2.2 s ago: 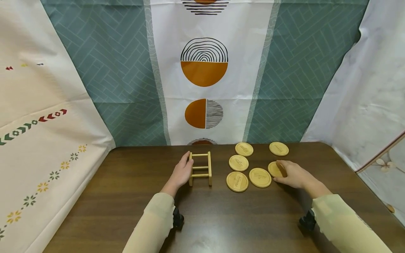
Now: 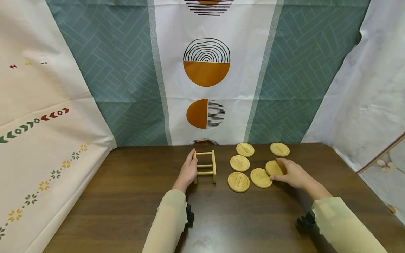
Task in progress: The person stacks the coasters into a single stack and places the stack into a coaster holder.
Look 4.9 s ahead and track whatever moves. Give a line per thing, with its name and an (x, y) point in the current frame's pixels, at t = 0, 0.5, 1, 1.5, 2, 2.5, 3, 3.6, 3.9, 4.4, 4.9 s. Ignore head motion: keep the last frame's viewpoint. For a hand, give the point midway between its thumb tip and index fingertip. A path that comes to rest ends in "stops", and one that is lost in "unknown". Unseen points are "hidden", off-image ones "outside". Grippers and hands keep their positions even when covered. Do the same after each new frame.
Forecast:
round wooden coaster: (275, 169) (273, 169) (271, 171) (268, 172) (264, 173) (261, 174) stops

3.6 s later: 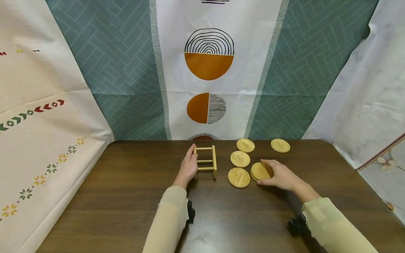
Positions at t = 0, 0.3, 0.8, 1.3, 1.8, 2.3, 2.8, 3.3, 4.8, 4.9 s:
right hand: (258, 171) (258, 172) (256, 170) (254, 170) (251, 171) (249, 171) (247, 173) (244, 176) (238, 179) (238, 179)

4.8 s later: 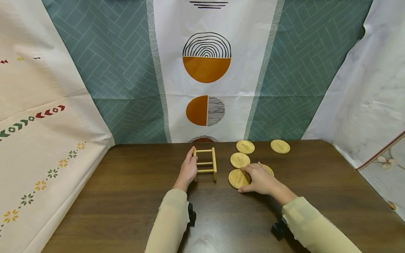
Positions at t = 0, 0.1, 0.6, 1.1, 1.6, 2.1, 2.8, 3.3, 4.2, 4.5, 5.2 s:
round wooden coaster: (239, 179) (239, 179) (240, 178) (242, 176) (245, 175) (249, 174) (253, 172) (257, 170) (262, 169) stops
right hand: (238, 180) (238, 180) (238, 179) (241, 176) (243, 175) (248, 174) (252, 172) (255, 170) (261, 169) stops

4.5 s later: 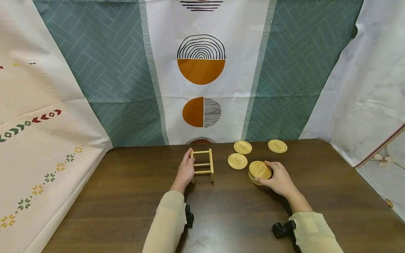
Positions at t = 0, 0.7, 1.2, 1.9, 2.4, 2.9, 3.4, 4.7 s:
right hand: (259, 170) (259, 170) (259, 171) (259, 174) (258, 173) (260, 170) (260, 169) (265, 158)

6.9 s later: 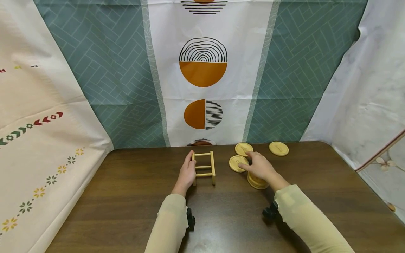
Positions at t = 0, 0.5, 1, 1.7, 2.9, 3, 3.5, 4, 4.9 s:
round wooden coaster: (239, 164) (239, 164) (238, 163) (239, 163) (241, 160) (242, 160) (243, 161) (243, 160) (249, 158)

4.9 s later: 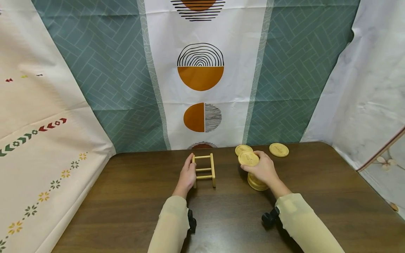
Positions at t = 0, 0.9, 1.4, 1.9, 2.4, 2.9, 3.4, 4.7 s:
round wooden coaster: (258, 181) (258, 181) (258, 181) (258, 181) (258, 181) (258, 181) (257, 179) (248, 180)
round wooden coaster: (258, 183) (258, 183) (258, 183) (258, 183) (258, 183) (258, 183) (257, 182) (248, 182)
round wooden coaster: (258, 178) (258, 178) (258, 178) (258, 178) (258, 178) (258, 178) (257, 177) (248, 177)
round wooden coaster: (249, 160) (255, 163) (258, 166) (258, 171) (258, 173) (257, 174) (257, 174) (249, 175)
right hand: (247, 159) (254, 163) (256, 165) (256, 170) (256, 172) (249, 173) (250, 176) (240, 175)

